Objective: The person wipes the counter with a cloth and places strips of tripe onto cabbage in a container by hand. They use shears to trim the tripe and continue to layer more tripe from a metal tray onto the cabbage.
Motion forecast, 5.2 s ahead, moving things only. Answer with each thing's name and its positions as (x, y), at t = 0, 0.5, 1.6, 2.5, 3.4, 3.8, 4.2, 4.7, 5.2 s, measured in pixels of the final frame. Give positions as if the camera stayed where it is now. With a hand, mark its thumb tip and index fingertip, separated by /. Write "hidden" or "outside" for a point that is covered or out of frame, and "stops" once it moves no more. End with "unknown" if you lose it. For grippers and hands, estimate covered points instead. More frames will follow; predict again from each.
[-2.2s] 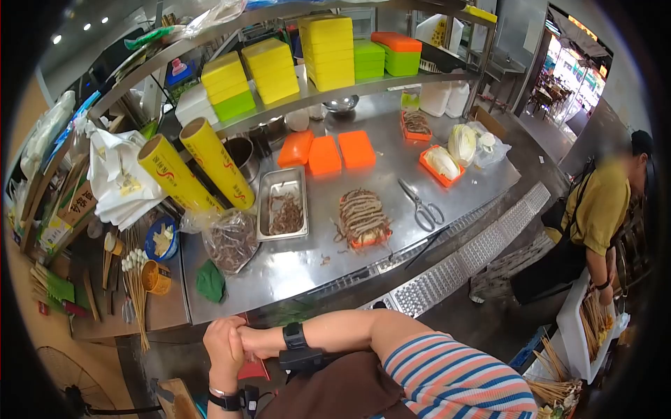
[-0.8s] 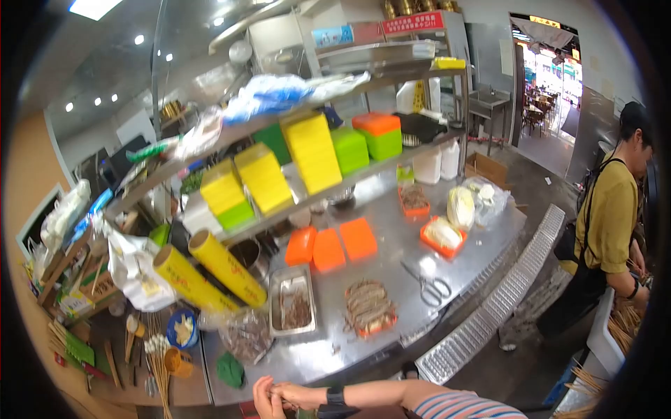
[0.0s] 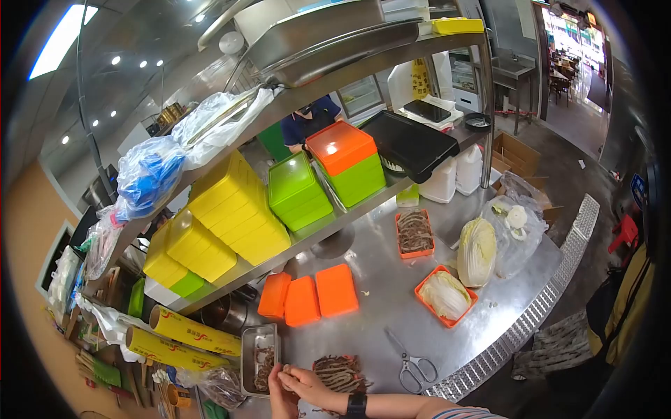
handful of tripe: hidden hidden (293, 387) (306, 401) hidden hidden hidden outside (294, 407)
left hand: (275, 378)/(279, 365) (270, 381)/(287, 376) (277, 400)/(281, 391) (302, 416)/(289, 397) outside outside outside outside outside/(272, 418)
right hand: (283, 372)/(282, 378) (271, 403)/(271, 396) (276, 379)/(260, 382) (287, 397)/(275, 400) outside outside outside outside (275, 400)/(266, 404)

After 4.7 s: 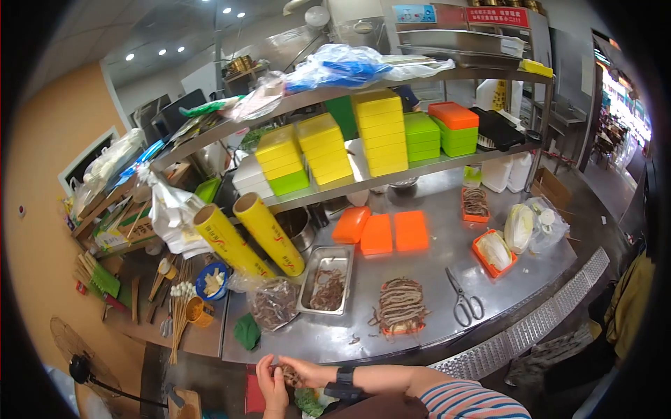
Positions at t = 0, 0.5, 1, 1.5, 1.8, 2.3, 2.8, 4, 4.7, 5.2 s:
handful of tripe: (288, 375) (342, 335) (353, 310) (361, 297) (341, 296) (325, 299) stops
long tripe strip: hidden hidden hidden hidden hidden (286, 260) (306, 269) (404, 324) stops
left hand: (283, 371)/(276, 359) (365, 331)/(358, 317) (355, 297)/(353, 289) (348, 294)/(345, 289) (321, 280)/(319, 277) (278, 257)/(280, 253) (297, 270)/(297, 265) (385, 328)/(387, 325) stops
right hand: (280, 357)/(278, 371) (356, 304)/(341, 310) (376, 279)/(362, 283) (367, 267)/(350, 269) (353, 265)/(337, 271) (327, 279)/(325, 272) (316, 286)/(320, 270) (420, 321)/(421, 320) stops

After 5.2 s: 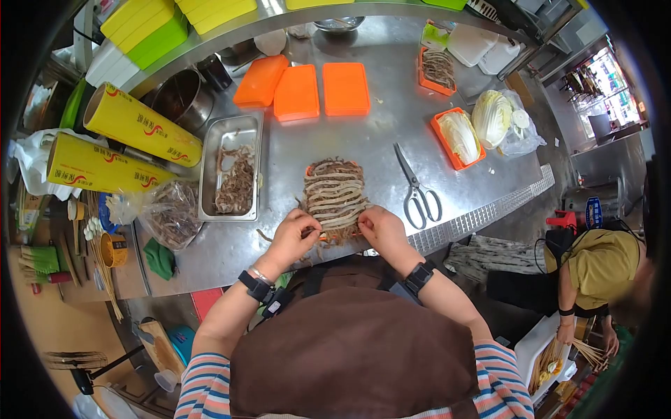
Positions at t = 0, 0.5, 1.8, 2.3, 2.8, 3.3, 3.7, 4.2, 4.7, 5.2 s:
metal kitchen shears: (415, 188) (415, 188) (360, 252) (360, 248) (411, 218) (410, 178) (411, 177) (414, 178) (389, 188) (374, 186)
orange container heaped with tripe strips: (335, 200) (339, 177) (344, 184) stops
long tripe strip: (340, 224) (350, 198) (348, 199) (348, 199) (348, 199) (348, 199) (348, 199) hidden hidden hidden
small tripe offcut: hidden hidden (321, 217) (325, 216) (262, 199) (229, 171) hidden hidden hidden hidden
left hand: (316, 234)/(317, 229) (330, 212)/(327, 209) (318, 216)/(314, 213) (321, 217)/(316, 214) (246, 187)/(245, 178) (217, 169)/(213, 163) (319, 215)/(320, 199) (356, 168)/(346, 140) (355, 155)/(355, 144) (353, 156)/(356, 149)
right hand: (362, 225)/(365, 223) (370, 195)/(370, 190) (364, 260)/(359, 266) (359, 256)/(355, 261) (406, 230)/(403, 224) (416, 195)/(419, 178) (382, 216)/(383, 211) (417, 207)/(421, 186) (389, 205)/(388, 191) (376, 196)/(372, 186)

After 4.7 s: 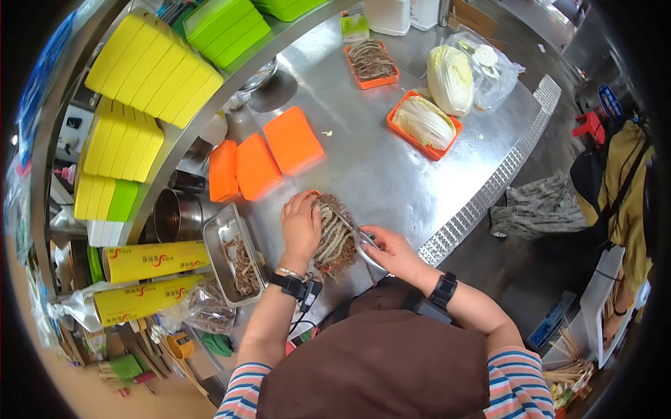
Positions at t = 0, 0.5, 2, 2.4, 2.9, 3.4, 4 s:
metal kitchen shears: (356, 231) (345, 234) (360, 251) (372, 253) (379, 240) (385, 245) (365, 250)
left hand: (318, 209)/(315, 197) (317, 211)/(318, 202) (328, 225)/(326, 212) (328, 226)/(325, 212) (331, 197)/(328, 194) (332, 217)/(332, 216) (324, 211)/(331, 199)
right hand: (364, 247)/(363, 229) (351, 241)/(348, 229) (369, 255)/(364, 243) (379, 256)/(373, 246) (389, 245)/(383, 244) (395, 252)/(388, 248) (369, 252)/(362, 243)

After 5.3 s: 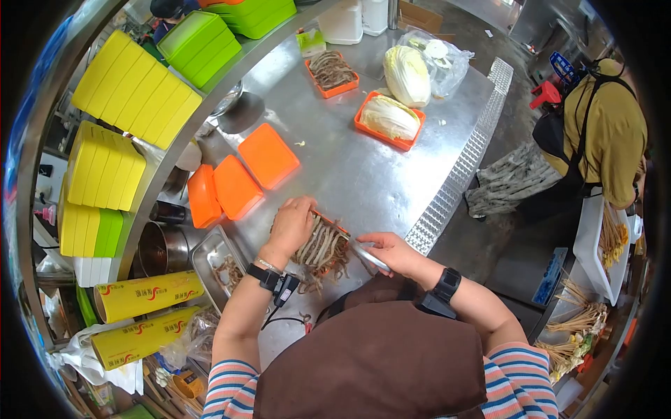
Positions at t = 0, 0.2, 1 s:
metal kitchen shears: (353, 243) (355, 243) (395, 246)
left hand: (309, 214)/(314, 205) (316, 214)/(321, 208) (333, 236)/(339, 234)
right hand: (361, 247)/(354, 241) (366, 247)/(359, 242) (411, 256)/(399, 249)

